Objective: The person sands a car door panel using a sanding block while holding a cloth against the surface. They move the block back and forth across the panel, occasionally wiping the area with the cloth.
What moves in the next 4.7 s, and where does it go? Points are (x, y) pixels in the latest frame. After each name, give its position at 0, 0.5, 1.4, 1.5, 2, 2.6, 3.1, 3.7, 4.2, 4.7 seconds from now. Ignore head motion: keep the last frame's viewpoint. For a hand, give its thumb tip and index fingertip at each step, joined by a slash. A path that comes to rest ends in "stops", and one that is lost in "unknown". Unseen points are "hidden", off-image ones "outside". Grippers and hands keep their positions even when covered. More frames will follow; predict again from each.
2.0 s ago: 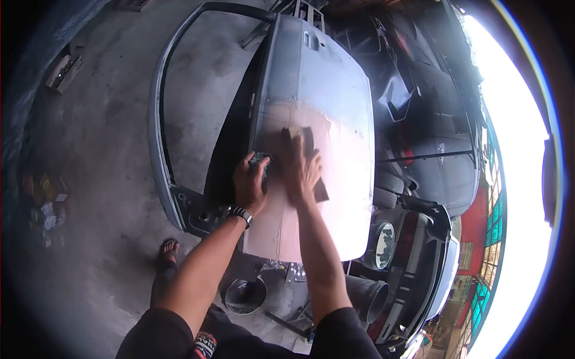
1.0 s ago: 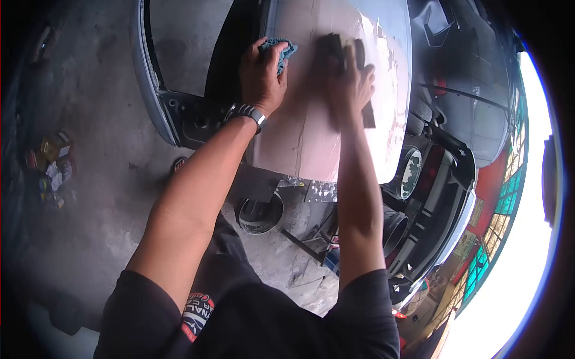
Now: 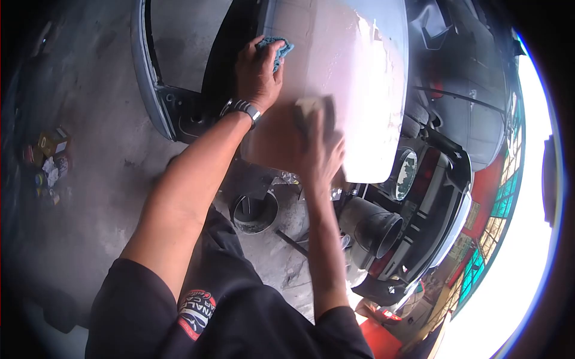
sanding block wrapped in sandpaper: (320, 142) (305, 161) (364, 110) (336, 140) (362, 116) (337, 100) (338, 58) (336, 54) (343, 27) (370, 78)
right hand: (299, 138)/(318, 111) (288, 154)/(309, 124) (346, 99)/(364, 85) (316, 136)/(337, 115) (345, 102)/(364, 88) (315, 94)/(335, 68) (315, 47)/(331, 24) (312, 46)/(328, 22) (318, 14)/outside (350, 66)/(365, 53)

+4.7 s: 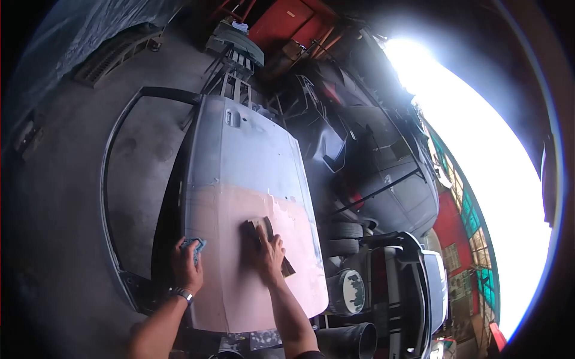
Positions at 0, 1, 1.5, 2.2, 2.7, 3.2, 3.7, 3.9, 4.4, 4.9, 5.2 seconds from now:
sanding block wrapped in sandpaper: (270, 245) (260, 304) (272, 290) (255, 321) (243, 300) (242, 254) (241, 215) (244, 283) (255, 251) (244, 244) (237, 328)
right hand: (252, 242)/(261, 227) (243, 309)/(251, 289) (253, 289)/(266, 270) (237, 324)/(246, 303) (230, 305)/(234, 284) (225, 251)/(233, 231) (224, 209)/(233, 193) (228, 289)/(234, 267) (238, 245)/(249, 229) (227, 238)/(238, 223) (223, 328)/(232, 308)

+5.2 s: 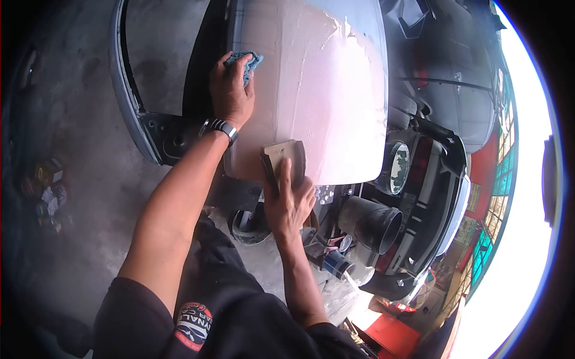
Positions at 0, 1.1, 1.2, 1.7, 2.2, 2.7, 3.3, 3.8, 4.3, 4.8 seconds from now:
sanding block wrapped in sandpaper: (288, 181) (291, 163) (291, 162) (289, 161) (306, 111) (323, 76) (316, 60) (324, 37) (342, 77) (331, 126)
right hand: (269, 179)/(289, 152) (273, 163)/(290, 136) (272, 158)/(289, 132) (271, 165)/(282, 136) (287, 108)/(296, 78) (301, 63)/(315, 42) (292, 48)/(304, 27) (299, 26)/(311, 9) (321, 68)/(336, 51) (312, 127)/(323, 99)

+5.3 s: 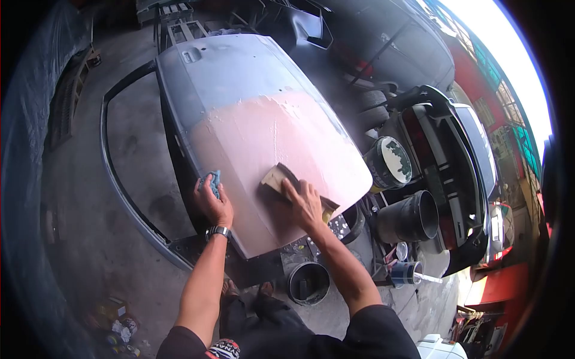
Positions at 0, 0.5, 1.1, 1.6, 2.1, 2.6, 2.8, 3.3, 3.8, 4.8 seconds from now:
sanding block wrapped in sandpaper: (297, 193) (306, 190) (315, 177) (306, 182) (304, 151) (307, 128) (310, 190) (303, 163) (296, 133) (313, 131)
blue cloth: (213, 182) (223, 176) (316, 155) (217, 162) stops
left hand: (218, 186)/(210, 177) (226, 178)/(222, 170) (316, 158)/(311, 147) (223, 164)/(211, 155) stops
right hand: (283, 202)/(285, 179) (288, 196)/(292, 174) (293, 173)/(294, 157) (291, 189)/(294, 165) (289, 153)/(296, 133) (290, 127)/(297, 112) (297, 201)/(298, 177) (287, 171)/(293, 147) (278, 134)/(286, 118) (298, 131)/(303, 116)

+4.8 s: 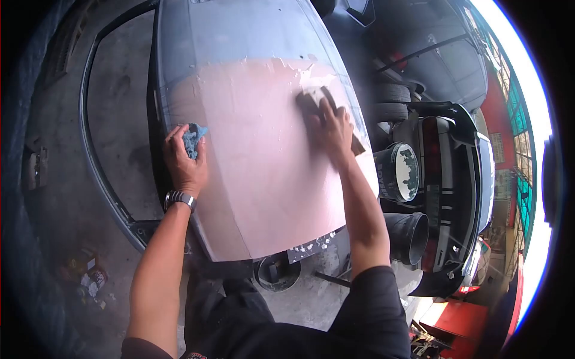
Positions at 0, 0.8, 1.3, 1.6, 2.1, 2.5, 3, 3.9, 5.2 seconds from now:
sanding block wrapped in sandpaper: (331, 121) (347, 153) (349, 137) (332, 215) (343, 192) (361, 140) (363, 150) (350, 224) (362, 146)
right hand: (311, 117)/(323, 99) (329, 150)/(342, 133) (330, 136)/(343, 119) (309, 225)/(326, 198) (322, 198)/(339, 173) (347, 132)/(359, 120) (350, 144)/(361, 132) (330, 231)/(349, 209) (349, 137)/(360, 125)

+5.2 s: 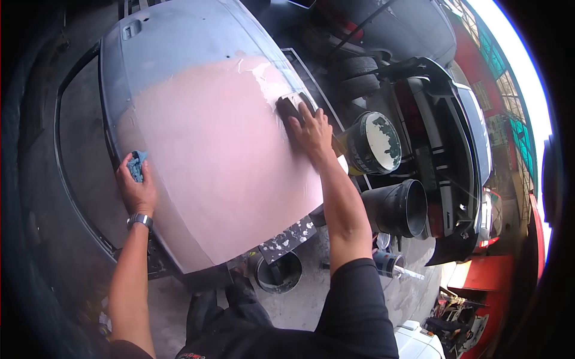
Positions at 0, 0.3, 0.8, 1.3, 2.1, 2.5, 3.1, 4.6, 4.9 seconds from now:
sanding block wrapped in sandpaper: (309, 125) (299, 200) (292, 169) (283, 115) (269, 195) (265, 135) (269, 135) (295, 166) (298, 143)
right hand: (291, 120)/(302, 104) (284, 215)/(287, 186) (277, 182)/(281, 153) (263, 116)/(267, 93) (255, 208)/(250, 180) (245, 136)/(251, 112) (250, 140)/(256, 114) (276, 177)/(279, 150) (277, 144)/(285, 123)

